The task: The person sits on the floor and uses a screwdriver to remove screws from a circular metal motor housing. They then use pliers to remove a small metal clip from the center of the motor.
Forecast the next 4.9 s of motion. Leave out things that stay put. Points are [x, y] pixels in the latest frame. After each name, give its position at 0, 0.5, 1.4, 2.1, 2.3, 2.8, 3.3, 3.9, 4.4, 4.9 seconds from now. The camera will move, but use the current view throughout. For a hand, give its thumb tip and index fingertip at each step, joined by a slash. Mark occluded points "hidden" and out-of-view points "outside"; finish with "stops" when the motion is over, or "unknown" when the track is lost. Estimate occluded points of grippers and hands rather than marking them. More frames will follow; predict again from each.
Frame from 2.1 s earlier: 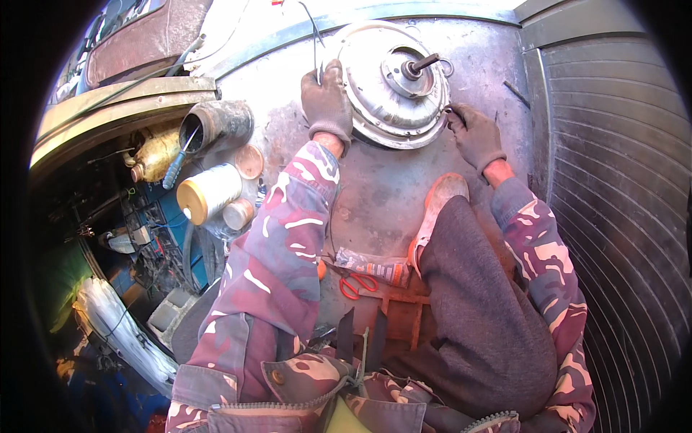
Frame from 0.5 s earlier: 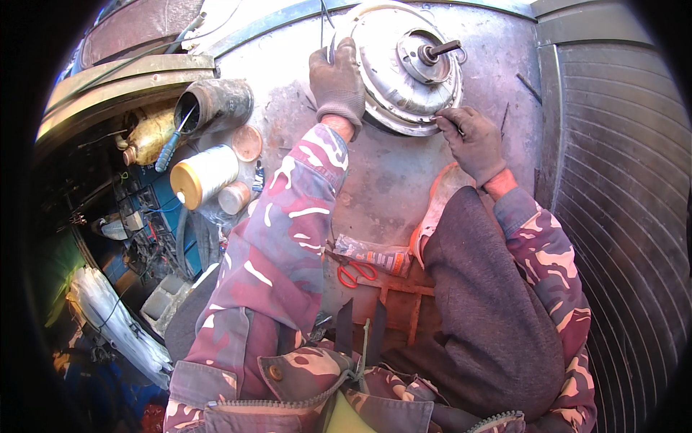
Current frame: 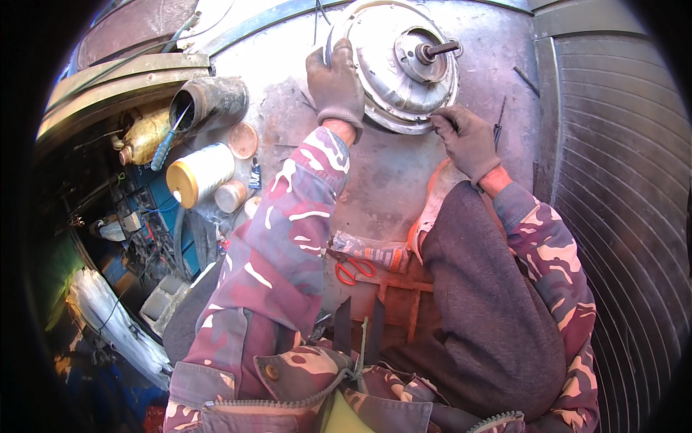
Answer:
left hand: [340, 42]/[330, 50] [354, 21]/[335, 27] [353, 18]/[348, 30] [350, 27]/[333, 40] [348, 29]/[337, 44] [364, 8]/[367, 22] [353, 19]/[344, 35] [347, 32]/[332, 47] [352, 34]/[333, 47] [356, 21]/[331, 39]
right hand: [433, 119]/[436, 118] [430, 116]/[433, 123] [425, 113]/[423, 129] [434, 109]/[430, 126] [435, 108]/[431, 126] [434, 106]/[427, 125] [438, 108]/[432, 122] [446, 102]/[438, 111] stops

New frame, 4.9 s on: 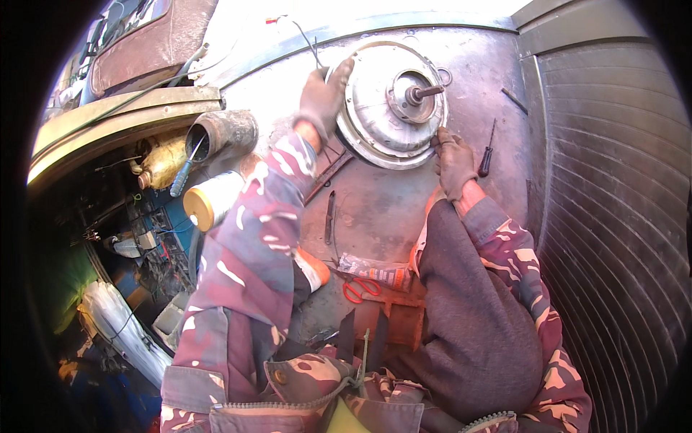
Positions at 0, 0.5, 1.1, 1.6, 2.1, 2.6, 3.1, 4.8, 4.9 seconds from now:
left hand: [348, 59]/[328, 75] [357, 57]/[348, 69] [350, 57]/[334, 68] [350, 51]/[340, 66] [347, 56]/[343, 56] [347, 58]/[348, 59] [344, 56]/[343, 63] [350, 74]/[331, 86] [350, 76]/[332, 87]
right hand: [439, 127]/[434, 135] [443, 129]/[437, 138] [446, 124]/[435, 133] [447, 135]/[440, 145] [427, 146]/[421, 154] [425, 145]/[421, 152] [423, 146]/[422, 149] [432, 144]/[421, 157] [434, 144]/[422, 157]

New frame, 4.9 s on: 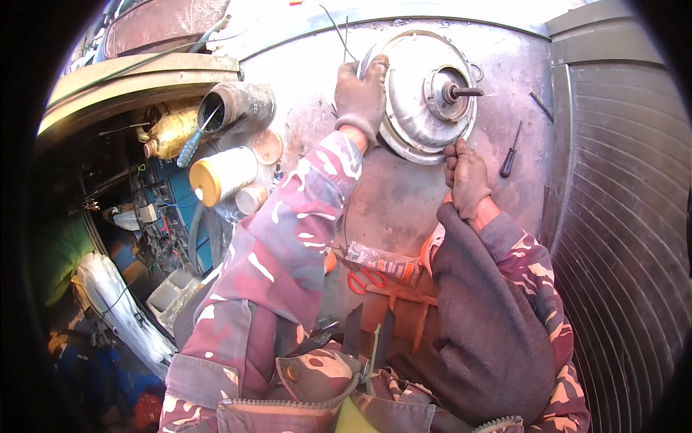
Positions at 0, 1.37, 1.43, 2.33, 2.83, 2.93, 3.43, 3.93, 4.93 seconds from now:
left hand: [384, 58]/[361, 68] [399, 35]/[374, 42] [398, 38]/[372, 45] [393, 48]/[372, 56] [387, 45]/[370, 55] [387, 42]/[370, 51] [386, 33]/[372, 41] stops
right hand: [459, 138]/[446, 150] [473, 117]/[463, 127] [472, 122]/[461, 126] [475, 126]/[471, 140] [472, 120]/[468, 130] [472, 118]/[467, 127] [477, 117]/[473, 120] [474, 118]/[475, 114] [474, 120]/[472, 112]

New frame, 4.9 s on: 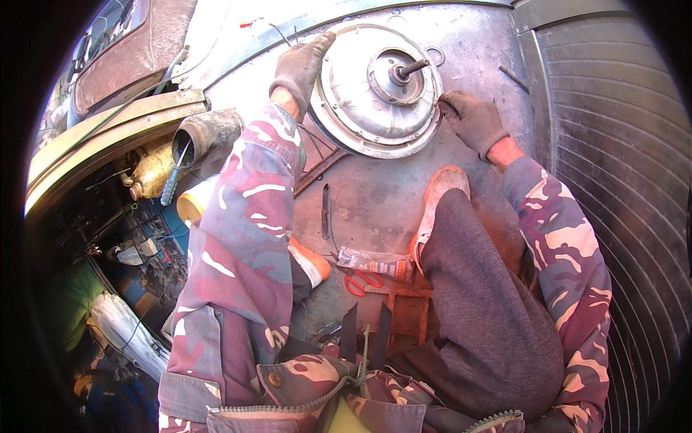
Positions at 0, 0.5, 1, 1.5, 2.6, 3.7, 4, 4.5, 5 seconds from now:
left hand: [331, 35]/[327, 42] [329, 37]/[331, 41] [322, 52]/[318, 67] [330, 66]/[315, 69] [329, 69]/[321, 78] [323, 57]/[318, 68] stops
right hand: [442, 105]/[440, 97] [438, 101]/[440, 111] [439, 103]/[434, 117] [437, 109]/[436, 123] [446, 108]/[436, 119] [443, 101]/[438, 111] [443, 106]/[440, 119] [440, 108]/[439, 110] [437, 110]/[437, 109]

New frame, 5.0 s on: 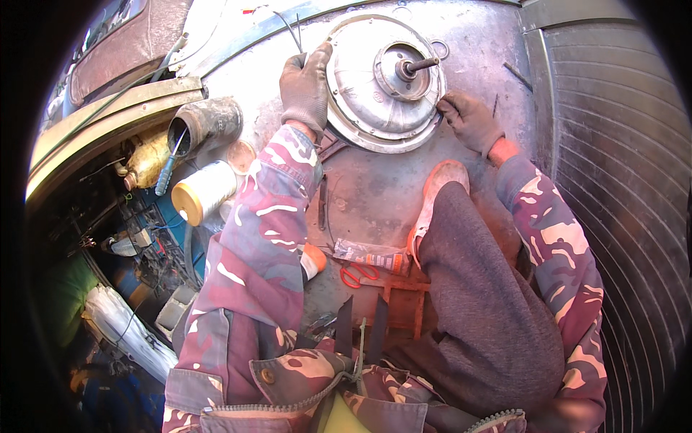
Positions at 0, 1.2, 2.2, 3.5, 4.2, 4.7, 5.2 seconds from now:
left hand: [324, 46]/[317, 56] [328, 60]/[323, 65] [329, 58]/[323, 67] [330, 51]/[321, 59] stops
right hand: [439, 104]/[439, 103] [437, 106]/[439, 114] [444, 106]/[436, 117] [420, 136]/[414, 146] [419, 139]/[419, 142] [415, 141]/[418, 137] [412, 141]/[417, 139]

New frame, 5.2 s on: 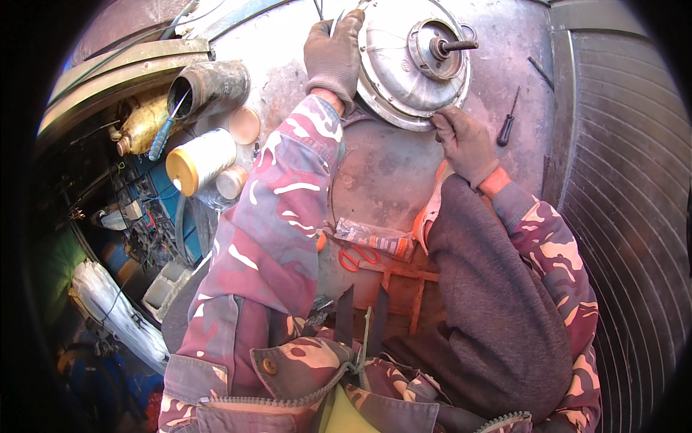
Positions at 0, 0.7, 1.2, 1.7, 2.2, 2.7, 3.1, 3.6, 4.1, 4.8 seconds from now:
right hand: [433, 120]/[436, 119] [432, 114]/[432, 126] [436, 108]/[425, 124] [436, 106]/[422, 119] [440, 114]/[428, 123] [443, 115]/[435, 124] [442, 113]/[441, 116] [442, 117]/[444, 111] [439, 119]/[440, 118] [435, 117]/[435, 117]

